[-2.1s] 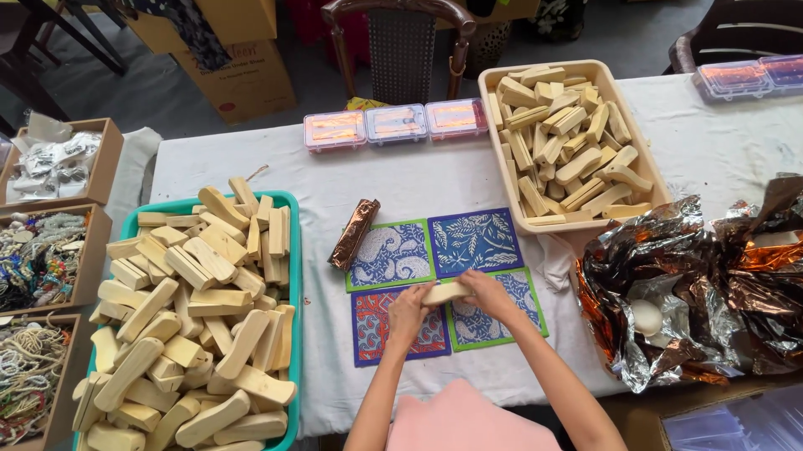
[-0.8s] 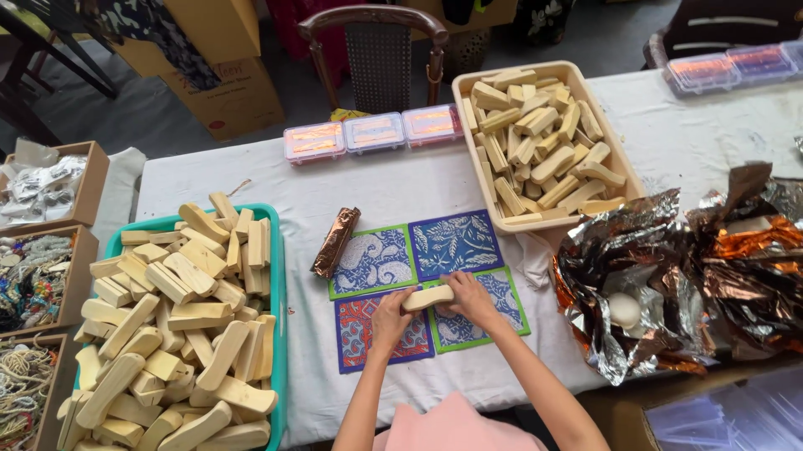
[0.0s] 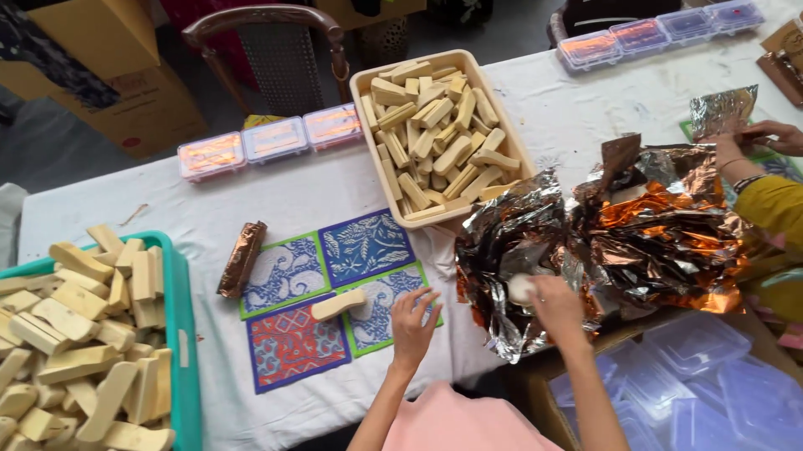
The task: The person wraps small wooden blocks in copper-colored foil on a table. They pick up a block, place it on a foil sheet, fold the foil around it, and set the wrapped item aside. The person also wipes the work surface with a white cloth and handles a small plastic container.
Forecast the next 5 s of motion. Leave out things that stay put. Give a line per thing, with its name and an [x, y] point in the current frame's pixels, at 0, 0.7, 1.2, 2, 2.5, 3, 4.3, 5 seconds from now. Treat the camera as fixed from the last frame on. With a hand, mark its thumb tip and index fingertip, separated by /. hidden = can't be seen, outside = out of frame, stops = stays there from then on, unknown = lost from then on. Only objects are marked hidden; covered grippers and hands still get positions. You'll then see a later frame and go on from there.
small stack of wooden blocks: [339, 304] [339, 304] [339, 304] [339, 304] hidden hidden [373, 305] [334, 293]
copper and silver foil sheet: hidden hidden [538, 245] [407, 233] [362, 298] [328, 294] [297, 299] [320, 298]
left hand: [439, 306]/[436, 293] [523, 272]/[523, 264] [509, 250]/[516, 244] [386, 302]/[374, 295] [344, 349]/[322, 339] [344, 370]/[330, 332] [327, 338]/[334, 320] [362, 351]/[361, 322]
right hand: [528, 292]/[530, 279] [519, 309]/[523, 271] [523, 303]/[534, 270] [521, 284]/[526, 266] [373, 352]/[387, 315] [366, 329]/[368, 300] [376, 323]/[376, 300] [334, 308]/[340, 285]

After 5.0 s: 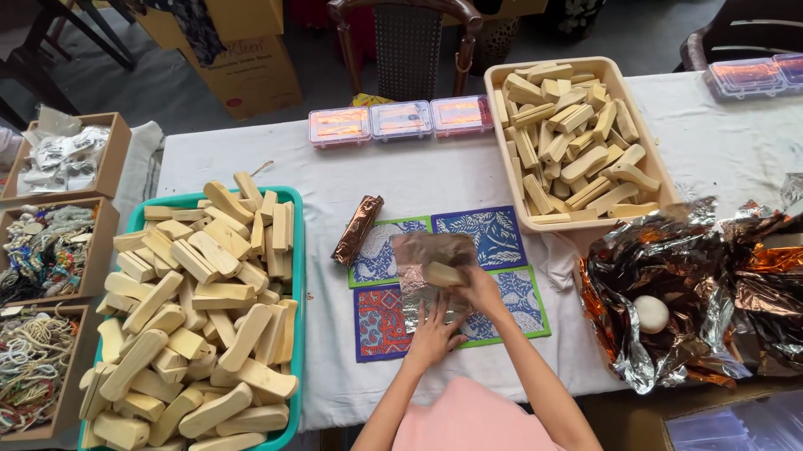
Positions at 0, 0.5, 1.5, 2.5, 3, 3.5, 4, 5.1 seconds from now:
small stack of wooden blocks: [445, 276] [450, 279] [447, 292] [446, 291] [447, 291] [443, 292] [446, 291] hidden
copper and silver foil sheet: [430, 278] [432, 272] [438, 283] [431, 257] [432, 260] [432, 259] [433, 257] [432, 265]
left hand: [467, 338]/[469, 310] [414, 311]/[415, 294] [435, 307]/[430, 280] [435, 310]/[428, 283] [446, 323]/[443, 314] [440, 310]/[434, 305] [434, 310]/[436, 290] [428, 287]/[427, 286]
right hand: [449, 290]/[456, 268] [454, 292]/[461, 270] [454, 305]/[463, 275] [468, 301]/[459, 275] [467, 306]/[462, 272] [463, 311]/[451, 276] [465, 304]/[451, 276] [456, 288]/[454, 286]

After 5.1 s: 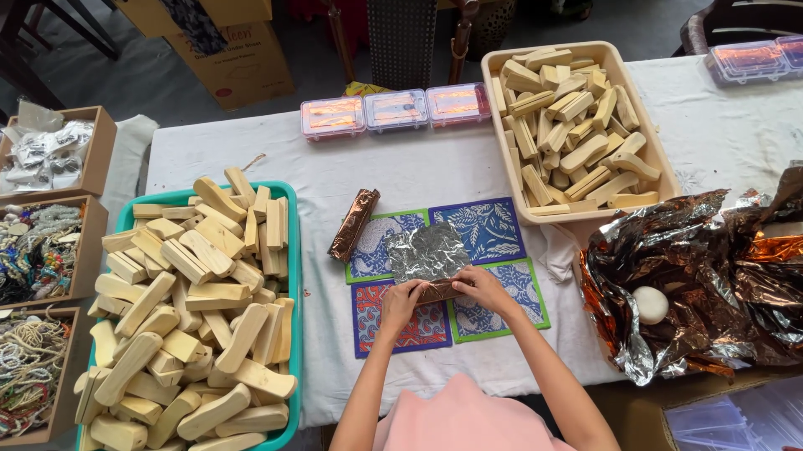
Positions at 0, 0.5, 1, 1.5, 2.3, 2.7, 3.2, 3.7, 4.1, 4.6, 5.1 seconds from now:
copper and silver foil sheet: [429, 261] [430, 265] [428, 266] [432, 268] [430, 270] [428, 269] [424, 271] [431, 281] stops
left hand: [425, 283]/[425, 281] [446, 301]/[440, 285] [443, 304]/[437, 287] [444, 304]/[438, 287] [431, 305]/[434, 277] [430, 305]/[431, 277] [384, 302]/[380, 287] [434, 316]/[432, 291] [434, 318]/[434, 293] [434, 310]/[429, 288] [438, 316]/[428, 283]
right hand: [453, 284]/[451, 281] [454, 287]/[455, 286] [446, 309]/[446, 284] [478, 283]/[490, 264] [451, 299]/[442, 274] [454, 301]/[441, 274] [457, 297]/[445, 274] [456, 312]/[452, 285] [456, 319]/[451, 282] [454, 307]/[453, 281] [459, 303]/[456, 280]

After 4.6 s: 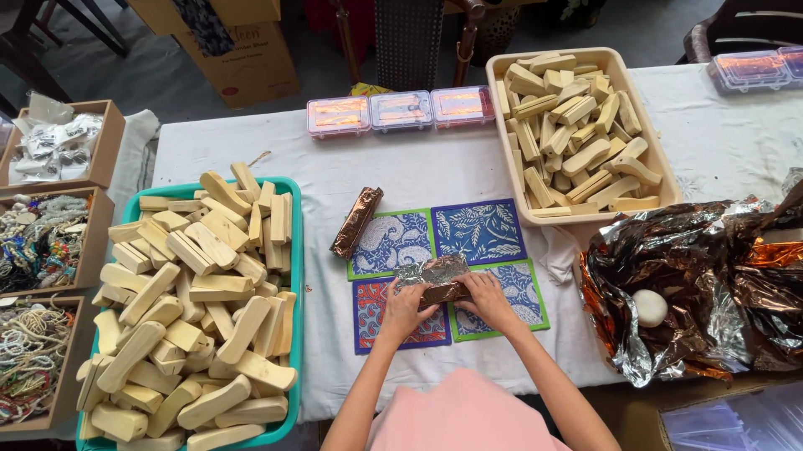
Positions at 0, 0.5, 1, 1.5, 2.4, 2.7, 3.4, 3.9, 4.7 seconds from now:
copper and silver foil sheet: [437, 281] [437, 281] [443, 286] [455, 294] [460, 299] [460, 287] [436, 283] [440, 286] [455, 283]
left hand: [435, 306]/[431, 284] [439, 312]/[430, 279] [448, 298]/[440, 284] [456, 300]/[457, 291] [453, 306]/[462, 301] [450, 305]/[444, 293] [429, 300]/[419, 295] [436, 293]/[432, 280] [432, 287]/[427, 281]
right hand: [455, 304]/[455, 278] [460, 300]/[458, 278] [477, 280]/[494, 256] [472, 278]/[444, 285] [470, 284]/[459, 277] [466, 280]/[463, 270] [449, 287]/[452, 277] [447, 293]/[453, 284] [476, 276]/[480, 273]

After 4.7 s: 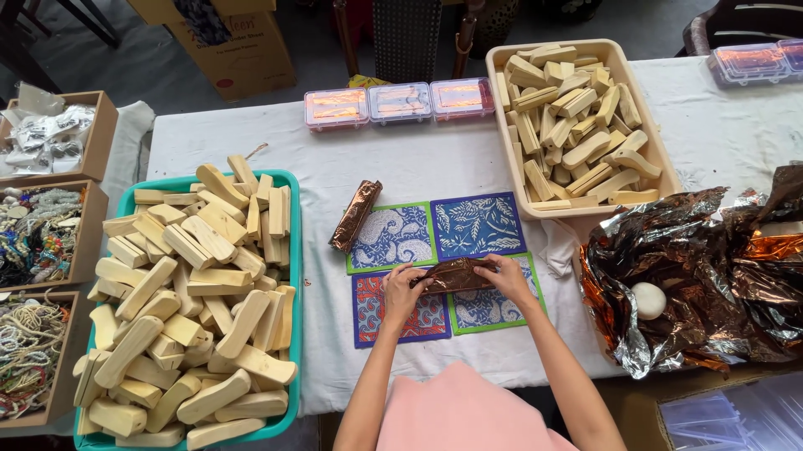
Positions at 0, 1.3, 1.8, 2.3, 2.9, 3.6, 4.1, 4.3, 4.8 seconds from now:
copper and silver foil sheet: [454, 277] [453, 281] [449, 284] [443, 310] [410, 272] [363, 220] [361, 217] [363, 212] [369, 217]
left hand: [431, 280]/[426, 275] [452, 298]/[449, 269] [442, 302]/[437, 272] [439, 330]/[426, 290] [406, 291]/[391, 267] [367, 238]/[334, 226] [363, 239]/[336, 232] [378, 238]/[334, 234] [412, 262]/[391, 244]
right hand: [475, 270]/[479, 266] [462, 294]/[460, 267] [462, 297]/[459, 270] [461, 324]/[452, 295] [432, 282]/[421, 257] [384, 218]/[364, 197] [382, 210]/[360, 175] [384, 217]/[387, 173] [438, 287]/[449, 257]

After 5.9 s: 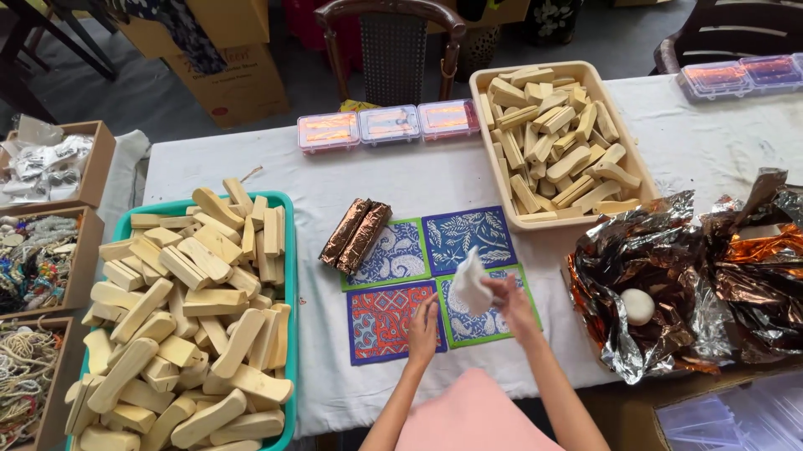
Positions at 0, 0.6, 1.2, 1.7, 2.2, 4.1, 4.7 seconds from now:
white cloth: [472, 283] [446, 305] [453, 299] [453, 312] [440, 302] [446, 308] [369, 317]
clear plastic container: hidden hidden hidden hidden hidden [769, 338] [447, 271]
left hand: [438, 306]/[438, 295] [424, 303]/[436, 299] [460, 323]/[444, 301] [441, 315]/[441, 314] [423, 307]/[422, 304] [426, 312]/[428, 314] [356, 319]/[359, 318]
right hand: [514, 276]/[484, 280] [459, 311]/[458, 296] [463, 301]/[457, 296] [462, 308]/[459, 290] [626, 338]/[633, 338] [752, 350]/[795, 348] [413, 324]/[423, 277]

